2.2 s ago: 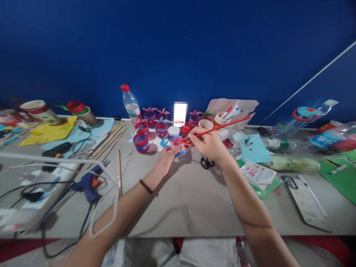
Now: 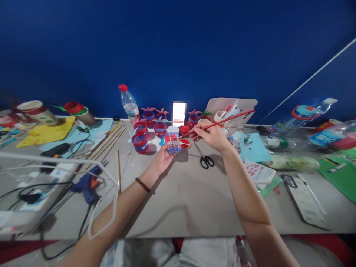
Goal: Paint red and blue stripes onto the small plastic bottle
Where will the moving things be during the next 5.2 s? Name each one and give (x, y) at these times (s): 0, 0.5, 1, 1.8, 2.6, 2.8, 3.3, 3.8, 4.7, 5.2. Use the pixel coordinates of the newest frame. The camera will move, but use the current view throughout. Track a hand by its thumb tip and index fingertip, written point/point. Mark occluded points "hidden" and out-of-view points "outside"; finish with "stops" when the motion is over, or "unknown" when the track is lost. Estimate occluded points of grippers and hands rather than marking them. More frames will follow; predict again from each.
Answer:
long red paintbrush: (216, 125) (216, 125) (216, 124) (218, 124) (218, 123) (219, 123) (226, 121) (192, 143) stops
left hand: (169, 143)/(172, 142) (170, 143)/(171, 142) (170, 143)/(171, 142) (170, 143)/(171, 142) (171, 143)/(171, 142) (171, 143)/(172, 143) (172, 143)/(173, 142) (171, 143)/(174, 142) (181, 157)/(165, 132) (181, 156)/(166, 133)
right hand: (194, 129)/(192, 133) (194, 129)/(193, 134) (193, 129)/(193, 134) (194, 129)/(194, 135) (194, 127)/(194, 132) (194, 127)/(194, 132) (198, 123)/(198, 128) (179, 147)/(177, 132) (184, 152)/(180, 135) (183, 153)/(178, 136)

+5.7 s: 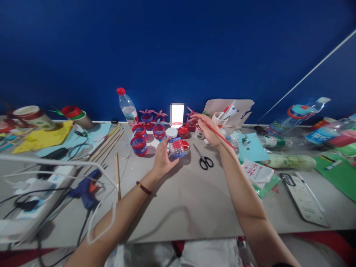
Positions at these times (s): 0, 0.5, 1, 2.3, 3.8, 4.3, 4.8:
small cut plastic bottle with red and blue stripes: (176, 148) (176, 149) (177, 150) (182, 154) stops
long red paintbrush: (210, 128) (209, 116) (209, 115) (200, 121) (199, 121) (201, 118) (198, 121)
left hand: (179, 158)/(171, 139) (179, 157)/(172, 138) (178, 158)/(173, 140) (184, 164)/(178, 144) stops
right hand: (198, 120)/(190, 119) (195, 116)/(192, 118) (194, 117)/(193, 120) (192, 123)/(190, 126) stops

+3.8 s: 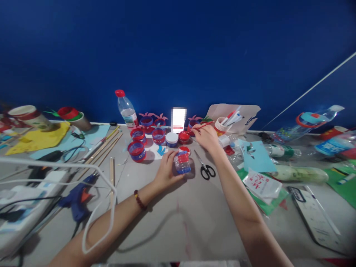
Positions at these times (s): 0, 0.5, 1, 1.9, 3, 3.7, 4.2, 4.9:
long red paintbrush: (201, 127) (204, 124) (200, 127) (229, 146) (236, 167) (236, 171) (237, 166) (232, 163)
right hand: (193, 129)/(191, 132) (194, 127)/(191, 130) (192, 129)/(191, 132) (221, 140)/(219, 145) (211, 162)/(212, 165) (209, 165)/(209, 168) (214, 161)/(217, 164) (215, 160)/(218, 162)

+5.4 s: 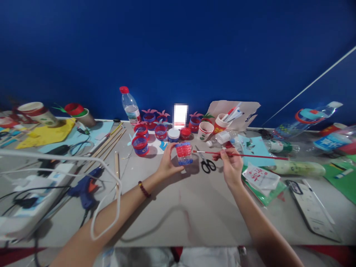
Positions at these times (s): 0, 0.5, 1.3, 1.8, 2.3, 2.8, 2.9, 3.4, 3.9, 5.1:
long red paintbrush: (238, 155) (240, 179) (241, 166) (234, 168) (240, 161) (235, 157) (235, 157) (243, 162) stops
right hand: (221, 150)/(223, 154) (209, 165)/(208, 166) (214, 157)/(214, 160) (207, 161)/(206, 163) (216, 154)/(217, 158) (217, 153)/(219, 156) (218, 152)/(220, 155) (223, 154)/(224, 157) (220, 155)/(221, 159) (220, 155)/(221, 158)

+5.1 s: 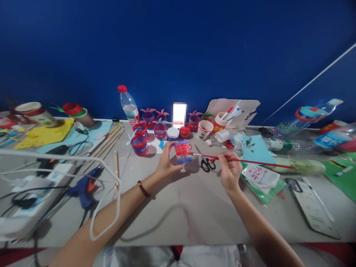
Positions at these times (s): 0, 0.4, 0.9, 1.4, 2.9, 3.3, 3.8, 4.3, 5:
long red paintbrush: (240, 160) (239, 160) (238, 158) (239, 159) (234, 161) (235, 161) (239, 178) (230, 197) (224, 202)
right hand: (219, 154)/(220, 157) (219, 153)/(220, 157) (218, 152)/(219, 156) (220, 153)/(220, 156) (214, 156)/(214, 159) (211, 156)/(211, 159) (210, 162)/(208, 162) (201, 176)/(197, 175) (198, 178)/(194, 181)

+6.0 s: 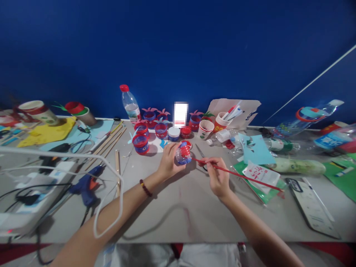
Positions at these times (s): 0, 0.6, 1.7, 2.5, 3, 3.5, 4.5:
long red paintbrush: (235, 174) (243, 165) (236, 171) (237, 180) (236, 183) (238, 180) (240, 171)
right hand: (209, 163)/(206, 163) (217, 156)/(218, 156) (207, 163)/(206, 160) (206, 167)/(205, 165) (206, 168)/(204, 166) (211, 165)/(208, 163) (212, 161)/(207, 162)

